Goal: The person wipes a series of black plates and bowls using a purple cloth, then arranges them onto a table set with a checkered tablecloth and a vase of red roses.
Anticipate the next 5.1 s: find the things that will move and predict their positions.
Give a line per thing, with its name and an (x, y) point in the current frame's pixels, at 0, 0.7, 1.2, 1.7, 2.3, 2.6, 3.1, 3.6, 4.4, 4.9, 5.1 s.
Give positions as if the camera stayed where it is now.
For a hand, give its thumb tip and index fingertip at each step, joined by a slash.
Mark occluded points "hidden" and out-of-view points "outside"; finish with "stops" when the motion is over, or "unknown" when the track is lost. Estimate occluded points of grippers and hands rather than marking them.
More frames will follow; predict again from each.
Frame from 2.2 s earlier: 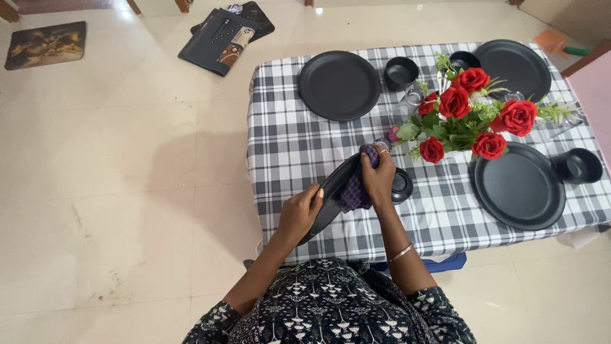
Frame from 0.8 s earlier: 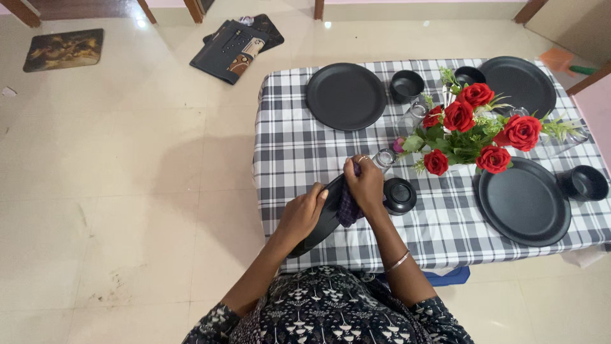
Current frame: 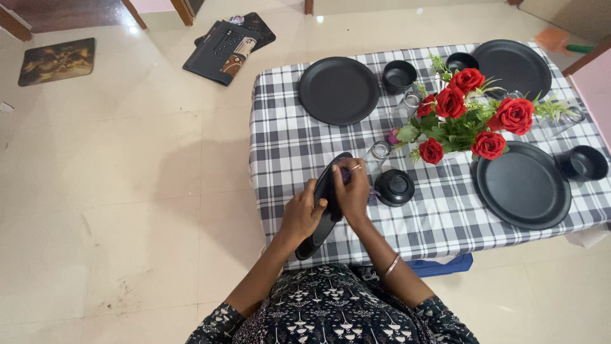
black plate: (325, 205) (325, 212) (332, 201) (321, 204) (321, 205) (320, 207) (322, 207) (321, 206) (316, 201) (316, 206) (307, 204)
purple checked cloth: (347, 179) (329, 215) (362, 197) (341, 197) (344, 199) (328, 206) (327, 206) (327, 198) (333, 194) (329, 209) (323, 225)
left hand: (329, 202)/(318, 182) (329, 207)/(315, 190) (320, 204)/(313, 193) (319, 197)/(308, 188) (319, 200)/(308, 186) (316, 204)/(306, 185) (320, 198)/(306, 184) (319, 197)/(307, 186) (299, 179)/(301, 178) (307, 185)/(303, 185) (283, 175)/(283, 177)
right hand: (334, 169)/(340, 168) (319, 178)/(325, 174) (369, 156)/(365, 159) (344, 151)/(350, 151) (348, 154)/(352, 157) (321, 171)/(326, 171) (309, 169)/(313, 166) (321, 169)/(327, 168) (304, 187)/(307, 182) (328, 180)/(332, 180) (310, 196)/(314, 195)

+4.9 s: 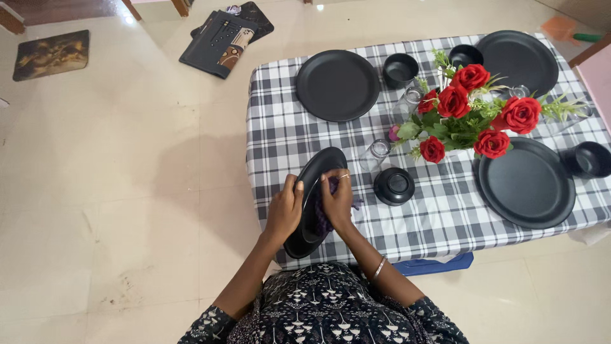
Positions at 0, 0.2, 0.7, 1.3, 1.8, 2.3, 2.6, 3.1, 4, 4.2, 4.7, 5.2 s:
black plate: (314, 203) (305, 201) (299, 206) (302, 206) (320, 217) (325, 207) stops
black plate: (337, 85) (337, 85) (337, 85) (337, 85) (337, 85) (337, 85) (337, 85) (337, 85) (337, 85) (337, 85) (337, 85) (363, 26)
purple checked cloth: (326, 207) (320, 223) (344, 268) (349, 262) (319, 253) (328, 231) (305, 216) (291, 178) (339, 22) (335, 27) (337, 31) outside
left hand: (302, 184)/(299, 184) (278, 174)/(278, 176) (254, 188)/(250, 182) (258, 201)/(251, 189) (270, 241)/(266, 219) (132, 237)/(135, 239) (106, 189)/(105, 198) (174, 76)/(177, 84) outside outside (379, 16)/(382, 30) (391, 16)/(382, 28)
right hand: (324, 178)/(328, 178) (307, 194)/(311, 193) (336, 228)/(342, 228) (336, 231)/(343, 231) (324, 215)/(322, 218) (303, 206)/(320, 189) (288, 183)/(304, 177) (280, 156)/(296, 148) (318, 9)/(348, 7) (320, 13)/(349, 11) (325, 16)/(344, 17) outside

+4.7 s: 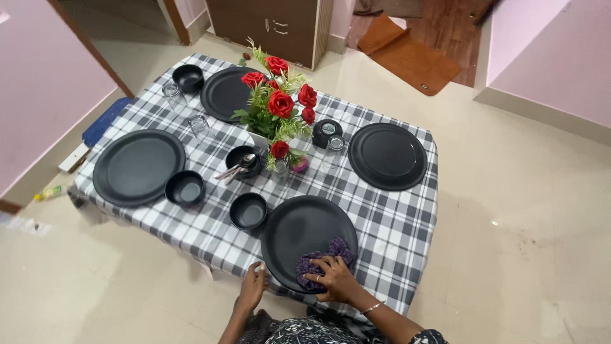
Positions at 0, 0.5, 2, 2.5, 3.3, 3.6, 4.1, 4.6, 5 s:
black plate: (309, 244) (307, 257) (317, 251) (311, 246) (318, 247) (315, 249) (309, 256) (303, 257) (299, 259)
purple checked cloth: (323, 264) (277, 266) (341, 250) (322, 216) (293, 229) (328, 223) (324, 232) (321, 242) (319, 237)
left hand: (264, 263)/(261, 259) (272, 234)/(277, 241) (276, 244)/(287, 225) (287, 228)/(292, 216) (285, 222)/(292, 217) (289, 232)/(295, 219) (294, 239)/(299, 222) (293, 241)/(299, 226) (291, 244)/(299, 226)
right hand: (319, 299)/(306, 277) (265, 282)/(273, 262) (357, 230)/(355, 226) (320, 209)/(342, 201) (287, 227)/(296, 222) (329, 207)/(342, 204) (331, 214)/(334, 201) (331, 218)/(334, 204) (320, 229)/(323, 211)

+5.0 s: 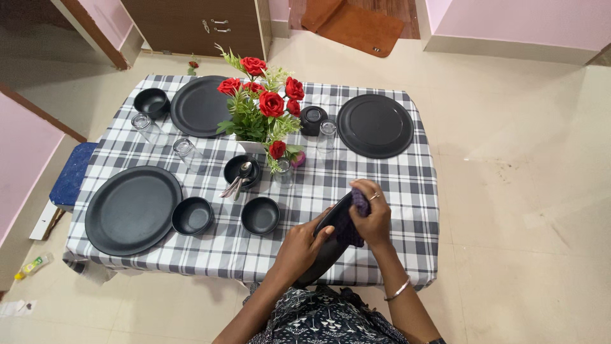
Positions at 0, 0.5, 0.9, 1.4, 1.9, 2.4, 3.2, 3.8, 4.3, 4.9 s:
black plate: (327, 239) (334, 232) (341, 225) (337, 224) (337, 226) (330, 227) (328, 233) (329, 225) (330, 227) (347, 222)
purple checked cloth: (355, 212) (348, 211) (334, 210) (325, 213) (327, 215) (341, 203) (336, 210) (335, 210) (361, 217) (344, 207)
left hand: (332, 227)/(332, 206) (327, 234)/(336, 205) (319, 216)/(319, 204) (316, 211)/(315, 200) (318, 208)/(317, 197) (324, 216)/(321, 200) (318, 230)/(322, 205) (316, 228)/(322, 200) (315, 237)/(324, 204) (309, 208)/(314, 203)
right hand: (353, 203)/(353, 184) (341, 210)/(343, 198) (325, 216)/(329, 205) (316, 217)/(322, 206) (318, 215)/(325, 205) (333, 196)/(338, 189) (328, 212)/(325, 200) (330, 210)/(324, 193) (369, 186)/(365, 181) (321, 217)/(322, 205)

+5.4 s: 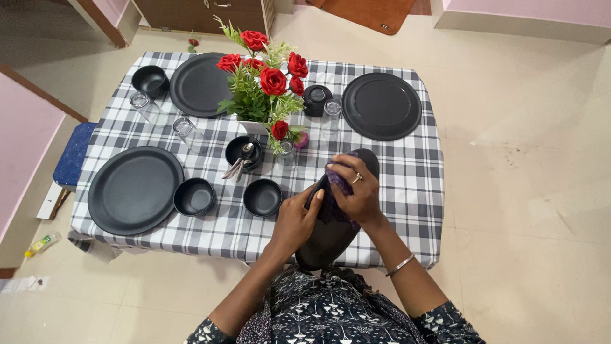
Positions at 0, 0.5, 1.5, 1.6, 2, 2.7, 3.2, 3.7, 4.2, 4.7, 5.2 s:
black plate: (336, 210) (332, 197) (339, 209) (336, 210) (340, 212) (338, 208) (346, 199) (346, 196) (347, 202) (340, 200) (336, 202)
purple checked cloth: (336, 195) (378, 212) (344, 201) (353, 195) (364, 199) (374, 197) (352, 192) (378, 190) (356, 185) (340, 207) (362, 192)
left hand: (320, 190)/(320, 179) (295, 191)/(292, 182) (325, 188)/(319, 189) (328, 190)/(324, 192) (334, 196)/(326, 198) (326, 193)/(320, 193) (329, 202)/(324, 197) (325, 201)/(318, 202) (326, 196)/(322, 192) (325, 200)/(322, 194) (332, 199)/(325, 195)
right hand: (329, 178)/(332, 166) (376, 179)/(378, 176) (339, 181)/(345, 176) (360, 167)/(364, 166) (366, 168)/(368, 161) (381, 169)/(382, 168) (340, 189)/(343, 180) (385, 157)/(386, 157) (327, 186)/(331, 175) (330, 187)/(332, 179) (356, 159)/(361, 160)

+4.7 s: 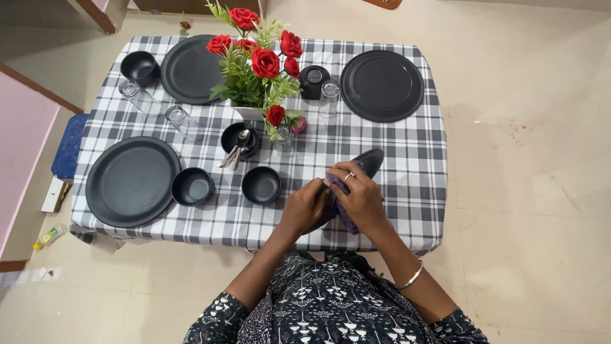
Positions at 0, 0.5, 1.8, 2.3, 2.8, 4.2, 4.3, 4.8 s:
black plate: (342, 191) (338, 193) (361, 206) (352, 203) (353, 202) (363, 200) stops
purple checked cloth: (342, 199) (364, 183) (375, 186) (375, 182) (379, 184) (381, 196) (372, 183) (372, 184)
left hand: (326, 192)/(324, 186) (333, 190)/(327, 187) (349, 194)/(340, 194) (342, 198)/(335, 197) (345, 199)/(337, 198) (352, 201)/(348, 202) stops
right hand: (331, 179)/(333, 170) (358, 149)/(363, 150) (367, 152)/(371, 151) (372, 145)/(376, 149) (375, 149)/(377, 153) (377, 156)/(378, 160) (357, 177)/(361, 175) (354, 179)/(357, 177)

